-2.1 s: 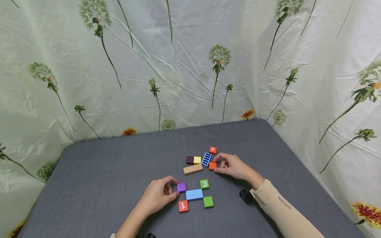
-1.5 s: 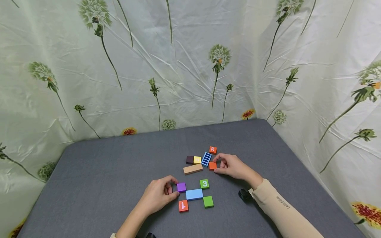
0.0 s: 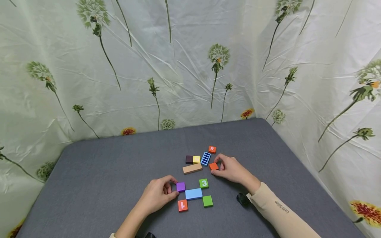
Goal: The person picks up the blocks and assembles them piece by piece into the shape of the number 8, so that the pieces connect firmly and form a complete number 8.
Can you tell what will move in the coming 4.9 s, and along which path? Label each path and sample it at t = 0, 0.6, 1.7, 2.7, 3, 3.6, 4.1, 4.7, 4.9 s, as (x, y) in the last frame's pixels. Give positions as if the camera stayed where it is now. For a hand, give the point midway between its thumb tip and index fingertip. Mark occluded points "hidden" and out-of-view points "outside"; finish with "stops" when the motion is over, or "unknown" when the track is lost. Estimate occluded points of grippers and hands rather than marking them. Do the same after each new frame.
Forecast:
plain orange square block: (214, 167) (214, 169) (213, 195) (204, 220) (205, 221) (205, 217) (205, 215) stops
right hand: (212, 169) (213, 171) (211, 198) (202, 226) (201, 226) (202, 223) (202, 221) (202, 220) (202, 217)

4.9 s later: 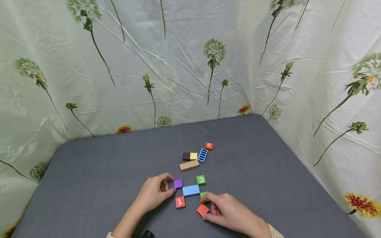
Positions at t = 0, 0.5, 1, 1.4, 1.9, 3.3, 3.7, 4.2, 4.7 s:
dark purple square block: (186, 157) (186, 157) (186, 157) (186, 157) (186, 157) (186, 157) (187, 156) (183, 156) (176, 160)

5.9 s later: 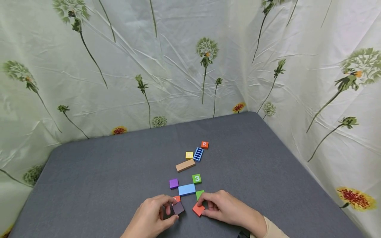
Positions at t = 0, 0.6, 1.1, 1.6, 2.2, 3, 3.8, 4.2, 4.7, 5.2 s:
dark purple square block: (178, 208) (180, 218) (181, 217) (181, 215) stops
left hand: (176, 214) (177, 226) (176, 225) (177, 223) (178, 221) (179, 221) (175, 216) (179, 215) stops

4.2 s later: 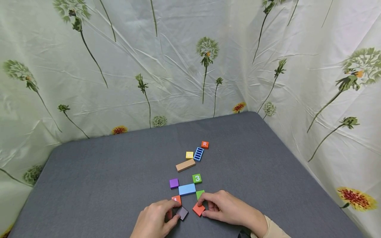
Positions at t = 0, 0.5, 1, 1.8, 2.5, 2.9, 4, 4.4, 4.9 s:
long natural wood block: (186, 165) (186, 165) (186, 165) (186, 165) (186, 165) (185, 165) (186, 164) (193, 164) (201, 170)
right hand: (198, 214) (198, 212) (202, 184) (194, 164) (192, 163) (192, 164) (193, 165) (201, 165) (210, 172)

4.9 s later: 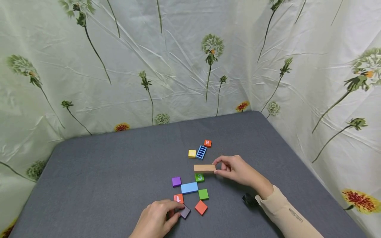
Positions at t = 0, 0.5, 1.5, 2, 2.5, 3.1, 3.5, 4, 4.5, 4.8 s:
long natural wood block: (205, 169) (210, 183) (206, 212) (202, 220) (199, 222) (197, 222) stops
right hand: (213, 171) (218, 185) (215, 214) (211, 223) (208, 227) (207, 227) (207, 225) (205, 225) stops

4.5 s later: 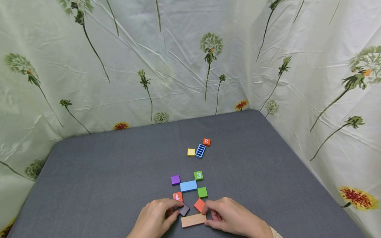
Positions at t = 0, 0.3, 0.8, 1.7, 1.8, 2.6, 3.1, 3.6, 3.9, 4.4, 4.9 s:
left hand: (180, 213) (180, 212) (180, 213) (180, 213) (180, 213) (172, 202) (170, 191) (169, 187) (168, 184) stops
right hand: (203, 223) (202, 223) (203, 223) (204, 220) (204, 219) (209, 204) (214, 181) (216, 155) (212, 148) (208, 143) (205, 142)

